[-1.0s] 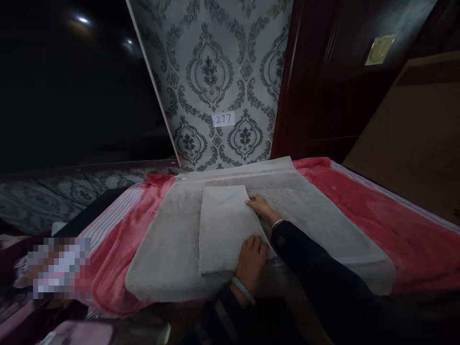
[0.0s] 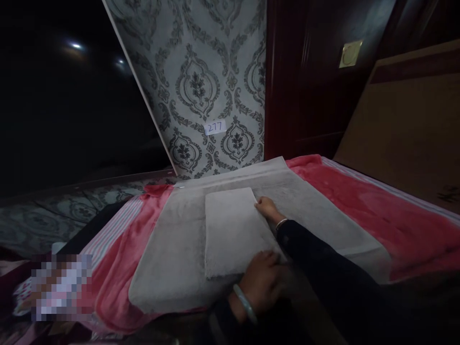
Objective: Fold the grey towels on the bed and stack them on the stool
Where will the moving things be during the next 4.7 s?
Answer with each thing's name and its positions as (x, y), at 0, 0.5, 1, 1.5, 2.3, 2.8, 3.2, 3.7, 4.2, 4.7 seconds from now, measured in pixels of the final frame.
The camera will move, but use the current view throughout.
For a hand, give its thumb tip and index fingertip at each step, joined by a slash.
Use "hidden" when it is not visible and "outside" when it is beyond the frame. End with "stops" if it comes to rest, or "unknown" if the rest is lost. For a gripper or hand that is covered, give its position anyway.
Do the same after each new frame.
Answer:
small grey towel: (234, 232) (235, 231) (237, 236) (239, 240) (237, 234) (236, 227) (240, 228) (241, 226) (243, 226) (238, 228)
left hand: (278, 275)/(285, 261) (221, 218)/(219, 207) (223, 217)/(221, 206) (222, 204)/(217, 197) (218, 209)/(217, 206) (187, 207)/(184, 206) (240, 240)/(233, 223) (236, 238)/(234, 229) (237, 235)/(236, 236) (229, 197)/(225, 192)
right hand: (258, 205)/(257, 204) (225, 216)/(221, 205) (235, 201)/(236, 192) (240, 198)/(245, 191) (250, 201)/(251, 192) (273, 209)/(272, 199) stops

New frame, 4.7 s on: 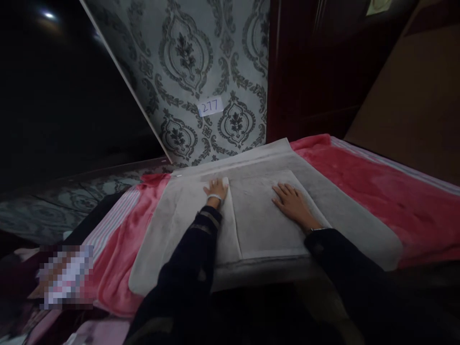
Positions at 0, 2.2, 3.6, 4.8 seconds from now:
small grey towel: (237, 217) (239, 219) (221, 219) (218, 220)
left hand: (227, 185)/(222, 180) (239, 234)/(242, 219) (199, 218)/(199, 212) (197, 221)/(195, 208)
right hand: (274, 199)/(272, 188) (299, 190)/(292, 192) (265, 205)/(263, 203) (264, 207)/(262, 205)

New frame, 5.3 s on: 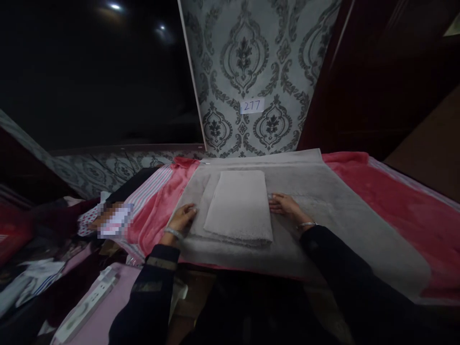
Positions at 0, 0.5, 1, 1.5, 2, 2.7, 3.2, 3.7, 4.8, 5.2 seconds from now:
small grey towel: (237, 206) (234, 206) (254, 195) (259, 216) (256, 210) (251, 209) (254, 210) (258, 209) (255, 210) (254, 211)
left hand: (199, 209)/(195, 205) (211, 225)/(207, 221) (216, 181)/(217, 169) (226, 194)/(220, 197) (223, 183)/(219, 177) (274, 207)/(271, 193) (242, 201)/(238, 189) (235, 202)/(232, 191) (226, 189)/(225, 188) (222, 188)/(222, 188)
right hand: (270, 197)/(270, 196) (254, 189)/(255, 186) (292, 186)/(294, 177) (303, 207)/(300, 207) (300, 194)/(300, 185) (274, 198)/(271, 188) (273, 198)/(271, 188) (238, 211)/(232, 199) (289, 189)/(288, 185) (289, 189)/(286, 189)

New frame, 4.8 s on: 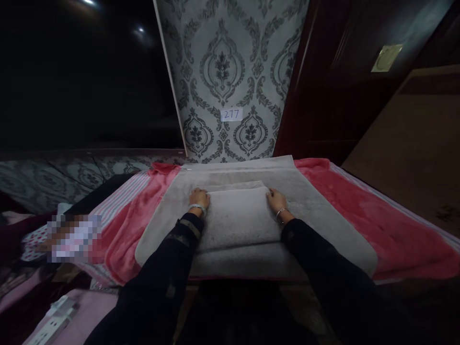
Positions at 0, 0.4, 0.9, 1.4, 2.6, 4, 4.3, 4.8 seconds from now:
left hand: (208, 196)/(207, 194) (204, 195)/(204, 195) (227, 200)/(224, 190) (210, 195)/(203, 189) (221, 224)/(215, 210) (215, 201)/(210, 192) (214, 196)/(214, 189) (216, 197)/(214, 190)
right hand: (267, 193)/(266, 190) (267, 194)/(265, 194) (233, 203)/(230, 193) (256, 195)/(256, 187) (268, 223)/(267, 209) (254, 188)/(256, 180) (217, 199)/(213, 191) (254, 191)/(255, 185)

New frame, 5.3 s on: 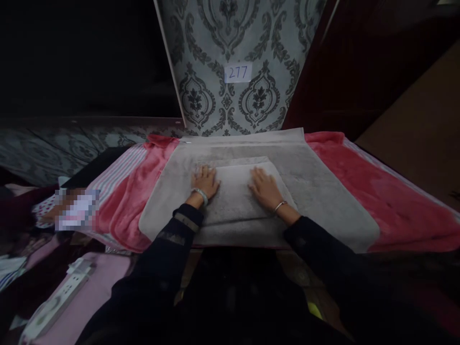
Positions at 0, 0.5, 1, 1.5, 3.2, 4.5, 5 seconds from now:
left hand: (219, 184)/(215, 172) (222, 206)/(217, 191) (219, 228)/(215, 204) (221, 231)/(215, 208) unknown
right hand: (249, 186)/(250, 173) (270, 202)/(270, 190) (218, 222)/(212, 205) (286, 217)/(287, 203) unknown

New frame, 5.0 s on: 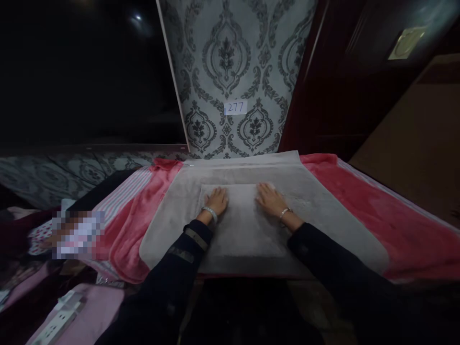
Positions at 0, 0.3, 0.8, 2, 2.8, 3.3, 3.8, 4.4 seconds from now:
left hand: (226, 200)/(224, 189) (221, 199)/(220, 191) (222, 199)/(220, 189) (234, 221)/(230, 206) (220, 222)/(217, 209) (227, 199)/(227, 190) (227, 198)/(224, 189) (216, 237)/(217, 222)
right hand: (257, 198)/(255, 186) (224, 200)/(222, 190) (278, 200)/(281, 192) (263, 223)/(261, 207) (271, 207)/(271, 196) (228, 200)/(225, 191) (265, 200)/(267, 191) (219, 241)/(218, 223)

